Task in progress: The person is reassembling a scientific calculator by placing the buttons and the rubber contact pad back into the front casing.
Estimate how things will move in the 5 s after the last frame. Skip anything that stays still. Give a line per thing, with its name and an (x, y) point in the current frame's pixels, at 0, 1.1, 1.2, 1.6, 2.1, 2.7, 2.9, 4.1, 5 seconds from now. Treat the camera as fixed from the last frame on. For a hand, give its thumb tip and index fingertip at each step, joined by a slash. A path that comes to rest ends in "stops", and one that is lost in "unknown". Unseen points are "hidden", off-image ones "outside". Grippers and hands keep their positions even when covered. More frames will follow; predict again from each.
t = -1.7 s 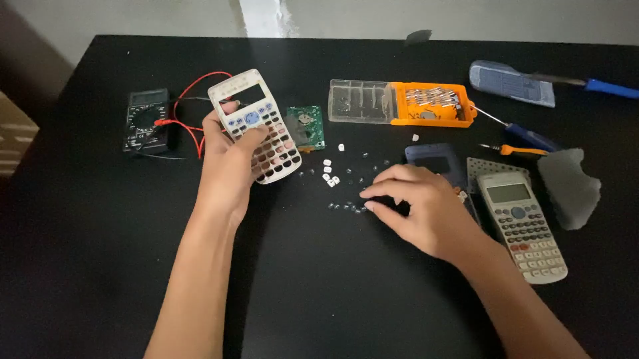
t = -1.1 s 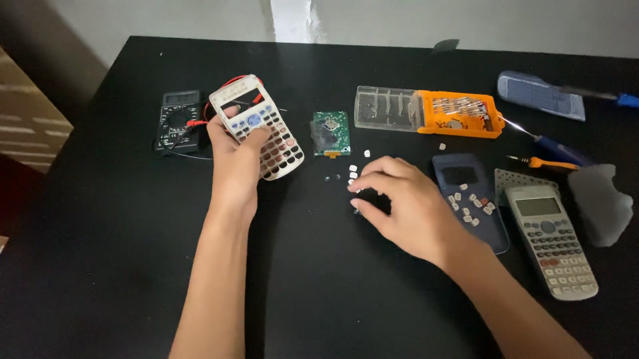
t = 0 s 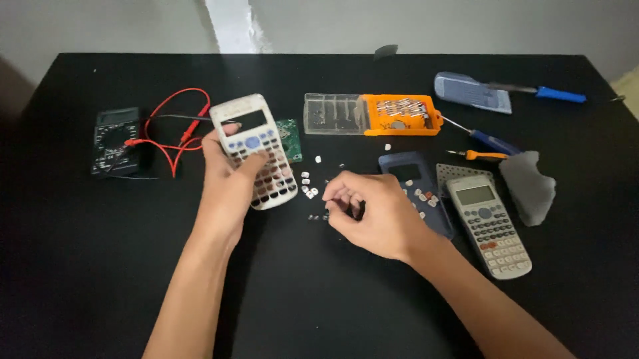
white calculator front casing: (254, 152) (326, 179) (330, 180) (333, 182) (319, 179) (316, 177) (318, 177) (245, 149) (343, 186)
small black button: (326, 204) (356, 175) (355, 176) hidden hidden hidden hidden hidden hidden
small black button: hidden hidden hidden hidden hidden hidden hidden (309, 204) (357, 182)
left hand: (266, 155)/(240, 127) (331, 184)/(317, 148) (340, 188)/(323, 149) (337, 185)/(320, 155) (322, 178)/(305, 152) (317, 175)/(302, 147) (322, 175)/(305, 144) (252, 153)/(227, 125) (343, 194)/(333, 152)
right hand: (332, 207)/(325, 202) (365, 177)/(357, 168) (362, 174)/(355, 168) (362, 182)/(357, 177) (345, 196)/(341, 177) (344, 196)/(340, 177) (345, 193)/(341, 174) (316, 202)/(308, 202) (366, 181)/(358, 179)

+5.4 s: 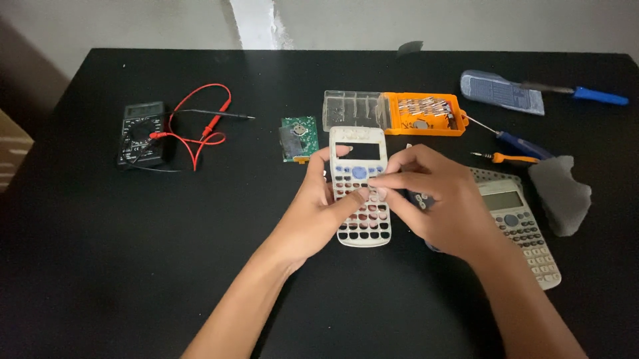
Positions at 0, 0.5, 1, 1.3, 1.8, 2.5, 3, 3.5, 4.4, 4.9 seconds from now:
white calculator front casing: (359, 186) (304, 153) (276, 150) (265, 148) (255, 144) (255, 142) (255, 142) (220, 134) (255, 144) (254, 145)
left hand: (363, 194)/(350, 153) (310, 161)/(288, 128) (284, 149)/(261, 123) (273, 150)/(249, 119) (264, 150)/(241, 112) (264, 148)/(239, 111) (262, 147)/(237, 111) (225, 139)/(196, 108) (269, 146)/(240, 107) (266, 149)/(238, 110)
right hand: (383, 193)/(370, 183) (334, 218)/(321, 214) (327, 232)/(313, 229) (339, 221)/(325, 215) (367, 203)/(362, 202) (378, 204)/(373, 200) (390, 194)/(386, 187) (388, 190)/(385, 182) (405, 191)/(394, 191) (400, 187)/(391, 185)

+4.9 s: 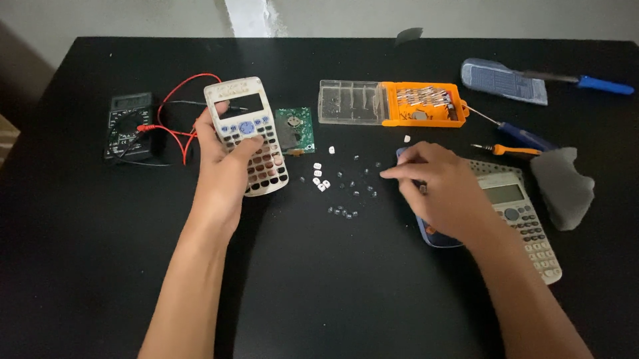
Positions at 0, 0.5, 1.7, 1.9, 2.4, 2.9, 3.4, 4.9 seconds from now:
white calculator front casing: (247, 137) (248, 136) (246, 134) (246, 134) (244, 134) (268, 139) (351, 166) (294, 139)
small black button: hidden hidden hidden hidden hidden (347, 177) (384, 164) hidden
left hand: (259, 141)/(229, 100) (256, 141)/(229, 102) (252, 139)/(228, 104) (252, 138)/(225, 102) (252, 140)/(225, 103) (275, 144)/(251, 104) (344, 182)/(339, 127) (295, 159)/(277, 111)
right hand: (399, 180)/(390, 178) (357, 183)/(347, 184) (339, 205)/(335, 196) (342, 207)/(339, 197) (355, 199)/(348, 188) (354, 178)/(350, 171) (397, 171)/(386, 157) (375, 181)/(367, 169)

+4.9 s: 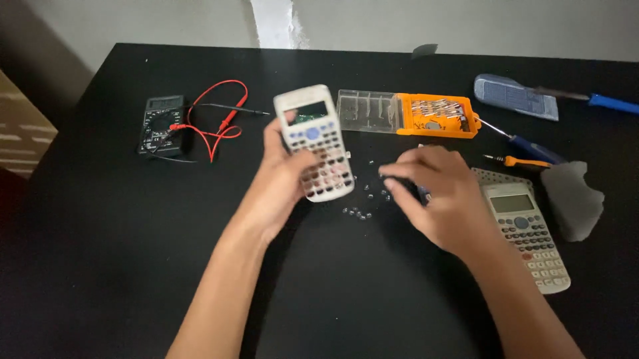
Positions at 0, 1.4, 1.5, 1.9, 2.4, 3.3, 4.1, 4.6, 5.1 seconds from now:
white calculator front casing: (315, 143) (383, 160) (393, 164) (399, 175) (391, 176) (374, 173) (372, 172) (361, 166) (328, 150)
small black button: hidden (401, 164) (395, 170) (391, 175) hidden hidden hidden hidden hidden
left hand: (315, 161)/(299, 116) (368, 130)/(366, 118) (379, 131)/(374, 120) (386, 139)/(380, 132) (384, 136)/(378, 135) (362, 136)/(361, 136) (364, 139)/(355, 135) (349, 175)/(346, 131) (321, 155)/(314, 123)
right hand: (389, 185)/(383, 173) (405, 168)/(401, 157) (402, 168)/(401, 161) (400, 176)/(395, 173) (398, 188)/(388, 180) (378, 189)/(370, 177) (375, 186)/(371, 177) (376, 182)/(365, 172) (403, 166)/(397, 150)

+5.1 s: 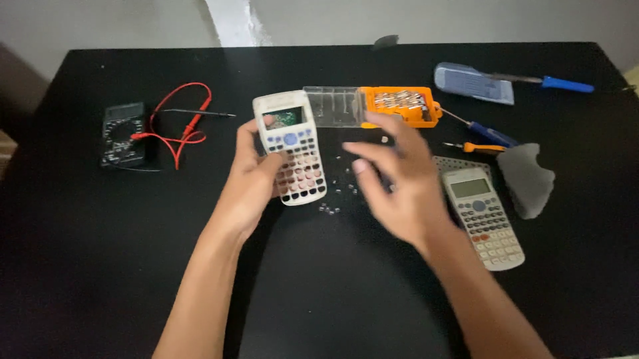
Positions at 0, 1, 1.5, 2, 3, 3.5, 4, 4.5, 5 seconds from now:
white calculator front casing: (291, 148) (239, 144) (226, 165) (228, 171) (246, 163) (261, 166) (272, 167) (270, 163) (278, 161)
left hand: (284, 154)/(275, 122) (227, 144)/(218, 117) (215, 164)/(218, 134) (222, 173)/(231, 142) (234, 165)/(238, 130) (251, 171)/(263, 137) (266, 170)/(271, 137) (261, 163)/(268, 131) (269, 166)/(278, 135)
right hand: (360, 160)/(353, 145) (357, 184)/(356, 180) (384, 180)/(385, 175) (384, 178)/(384, 171) (378, 181)/(379, 177) (308, 205)/(305, 206) (305, 214)/(304, 214) (301, 224)/(299, 226) (436, 146)/(437, 135)

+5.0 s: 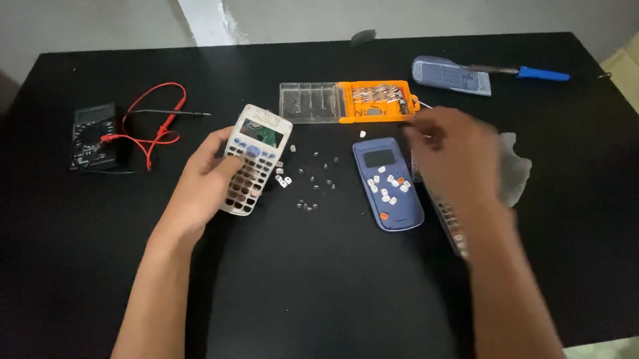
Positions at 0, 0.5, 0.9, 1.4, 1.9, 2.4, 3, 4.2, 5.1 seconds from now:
white calculator front casing: (253, 160) (257, 161) (259, 160) (281, 159) (329, 171) (332, 169) (332, 171) (323, 173) (323, 166)
grey rubber contact pad: (433, 168) (433, 164) (450, 125) (369, 163) (322, 199) (329, 189) (329, 190) (321, 193) (324, 178)
left hand: (243, 165)/(252, 133) (243, 158)/(255, 133) (243, 159)/(257, 133) (271, 162)/(274, 137) (309, 177)/(319, 144) (309, 172)/(319, 141) (319, 183)/(319, 142) (304, 171)/(310, 144) (337, 199)/(308, 139)
right hand: (413, 138)/(413, 128) (414, 161)/(418, 149) (473, 113)/(471, 105) (390, 147)/(385, 136) (341, 174)/(336, 171) (344, 163)/(342, 155) (342, 163)/(340, 147) (345, 165)/(338, 142) (331, 177)/(338, 166)

